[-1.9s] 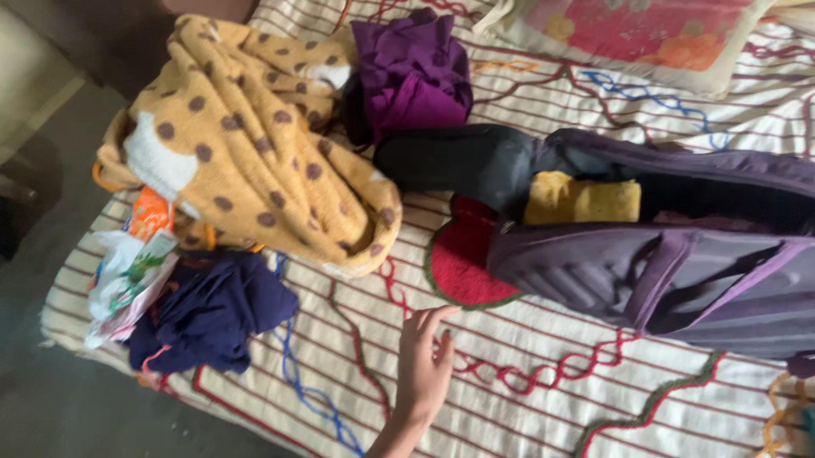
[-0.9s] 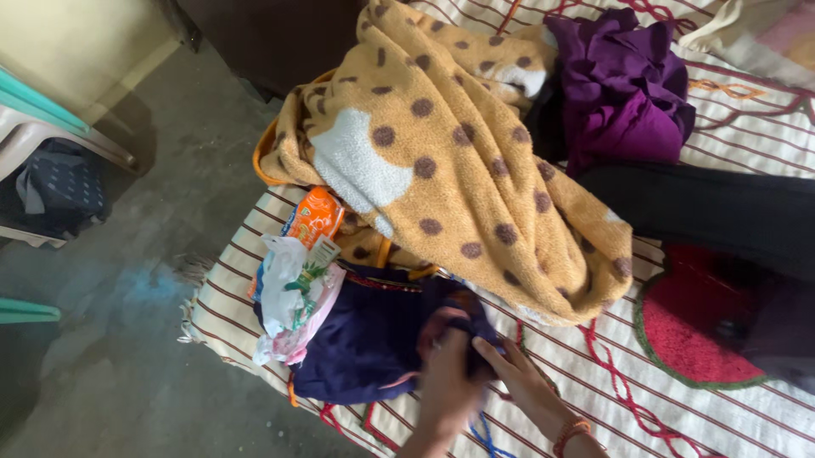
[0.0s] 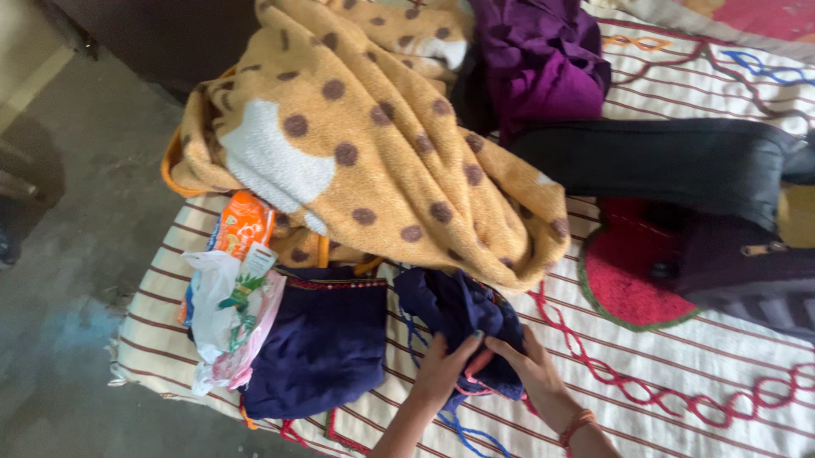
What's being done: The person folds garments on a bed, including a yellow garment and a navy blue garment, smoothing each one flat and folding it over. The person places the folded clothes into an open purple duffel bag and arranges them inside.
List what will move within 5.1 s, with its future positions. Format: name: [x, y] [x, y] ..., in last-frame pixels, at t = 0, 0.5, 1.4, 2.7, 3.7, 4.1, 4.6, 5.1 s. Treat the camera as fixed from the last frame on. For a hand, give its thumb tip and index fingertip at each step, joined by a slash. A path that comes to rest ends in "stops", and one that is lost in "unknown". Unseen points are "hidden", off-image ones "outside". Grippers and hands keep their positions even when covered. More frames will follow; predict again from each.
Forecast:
navy blue drawstring trousers: [463, 324] [610, 383] [772, 426] [664, 363] [799, 416] outside [679, 434] [686, 443]
left hand: [473, 339]/[468, 337] [573, 355]/[574, 352] [584, 330]/[572, 354] [527, 301]/[530, 284] [629, 405]/[624, 392] [590, 366]/[583, 351] [517, 411]/[509, 410] [786, 401]/[755, 376]
right hand: [496, 342]/[496, 329] [693, 380]/[684, 369] outside outside outside outside outside outside

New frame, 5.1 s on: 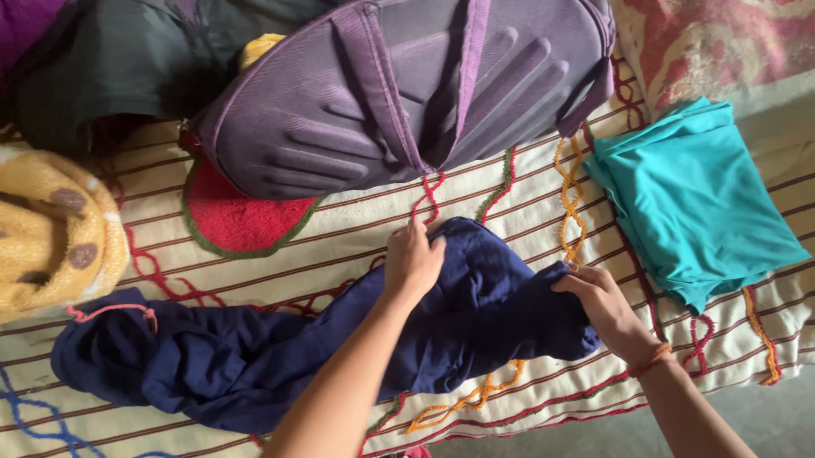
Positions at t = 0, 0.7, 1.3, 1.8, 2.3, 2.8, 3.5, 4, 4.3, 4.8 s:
navy blue drawstring trousers: [337, 341] [330, 358] [321, 355] [327, 355] [304, 361] [305, 356] [307, 358] stops
left hand: [442, 235]/[422, 225] [534, 287]/[535, 273] [541, 279]/[535, 283] [505, 261]/[511, 250] [504, 258]/[494, 260] [476, 267]/[491, 244] [528, 271]/[526, 257] [513, 268]/[517, 246] [502, 299]/[503, 280] [486, 306]/[475, 294]
right hand: [572, 291]/[556, 290] [554, 287]/[551, 273] [568, 304]/[560, 298] [598, 303]/[596, 299] [525, 351]/[526, 331] [552, 317]/[544, 302] [560, 297]/[553, 287] [565, 267]/[567, 255] [575, 264]/[583, 249] [586, 259]/[598, 245]

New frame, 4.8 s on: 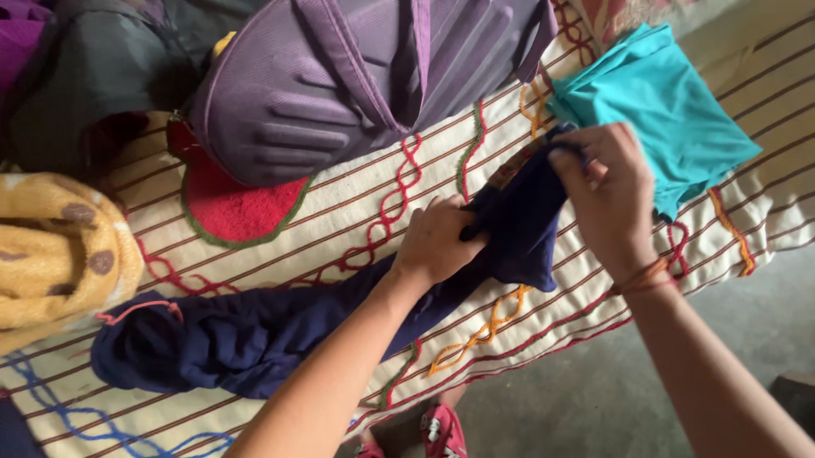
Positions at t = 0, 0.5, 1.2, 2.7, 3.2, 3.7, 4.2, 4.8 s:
navy blue drawstring trousers: [337, 312] [371, 294] [252, 293] [340, 287] [355, 277] [365, 282] [353, 282] [326, 285]
left hand: [485, 239]/[474, 232] [392, 278]/[386, 263] [203, 258]/[205, 233] [290, 260]/[269, 244] [279, 258]/[270, 263] [236, 281]/[238, 294] [280, 237]/[272, 235] [177, 402]/[153, 343]
right hand: [560, 161]/[566, 145] [630, 165]/[643, 163] [576, 232]/[579, 224] [488, 207]/[509, 207] [549, 175]/[563, 165] [552, 176]/[559, 166] [545, 180]/[561, 177] [368, 251]/[357, 240]

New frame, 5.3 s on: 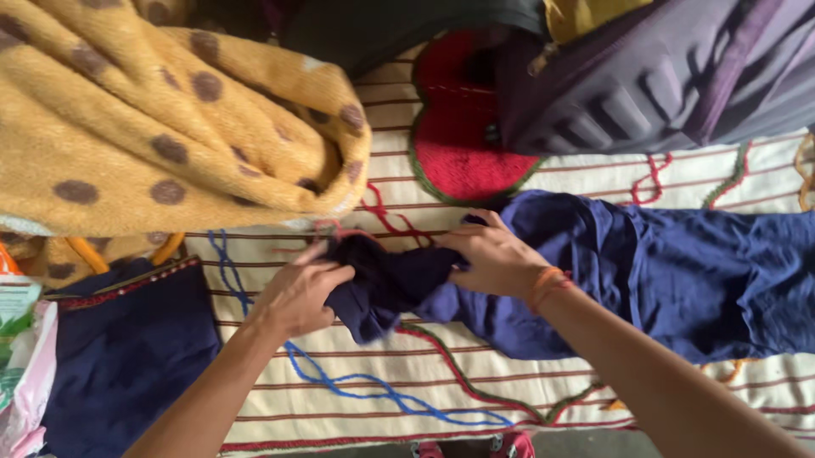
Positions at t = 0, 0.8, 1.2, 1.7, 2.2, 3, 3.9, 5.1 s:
navy blue drawstring trousers: [573, 274] [473, 290] [462, 301] [457, 298] [462, 297] [451, 276] [496, 298] [605, 309]
left hand: [325, 306]/[346, 271] [259, 308]/[274, 306] [247, 352]/[243, 366] [195, 335]/[179, 347] [191, 286]/[158, 287] [178, 313]/[153, 326] [451, 313]/[440, 269] [767, 282]/[778, 238]
right hand: [453, 279]/[437, 243] [443, 252]/[448, 213] [441, 262]/[459, 233] [463, 263]/[482, 220] [448, 237]/[457, 204] [494, 266]/[508, 227] [727, 261]/[759, 217] outside

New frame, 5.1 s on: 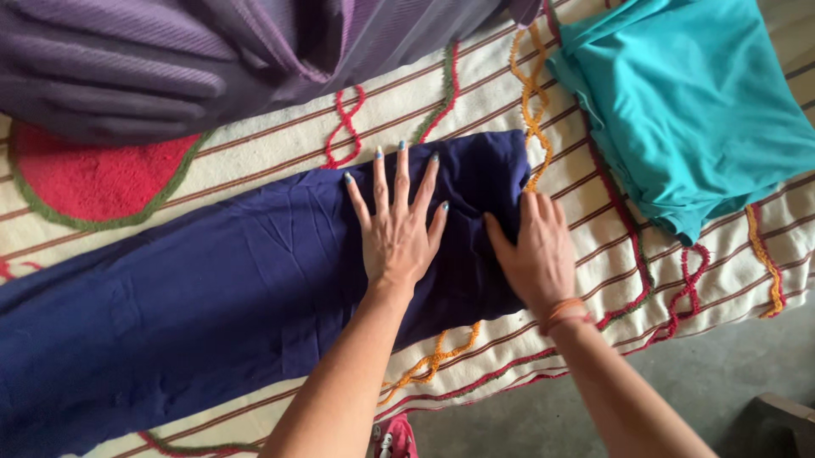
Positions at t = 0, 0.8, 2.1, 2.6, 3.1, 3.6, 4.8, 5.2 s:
navy blue drawstring trousers: [255, 293] [318, 282] [163, 315] stops
left hand: [442, 204]/[433, 154] [557, 181]/[542, 127] [324, 240]/[316, 200] [311, 235]/[280, 185] [317, 235]/[288, 184] [313, 224]/[284, 176] [326, 237]/[304, 189] [326, 239]/[305, 191]
right hand: [484, 210]/[519, 190] [651, 165]/[652, 149] [335, 231]/[337, 181] [372, 214]/[388, 155] [380, 212]/[396, 156] [376, 204]/[390, 150] [312, 247]/[302, 195] [393, 188]/[418, 129]

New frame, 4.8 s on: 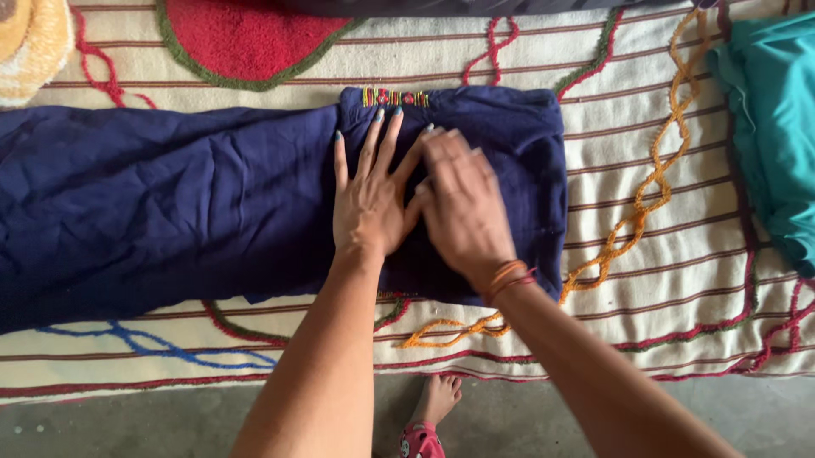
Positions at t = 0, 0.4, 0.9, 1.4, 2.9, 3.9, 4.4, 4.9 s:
navy blue drawstring trousers: [267, 204] [267, 204] [267, 204] [267, 204] [267, 204] [277, 202] [474, 198] [362, 230]
left hand: [428, 185]/[425, 129] [431, 187]/[430, 131] [487, 186]/[462, 133] [424, 261]/[397, 206] [379, 142]/[346, 92] [439, 163]/[412, 109] [630, 174]/[598, 118] [396, 153]/[457, 154]
right hand: [422, 188]/[430, 132] [516, 155]/[564, 101] [519, 154]/[575, 103] [522, 155]/[571, 105] [523, 148]/[565, 103] [565, 146]/[546, 142] [802, 116]/[763, 86] [494, 194]/[515, 152]

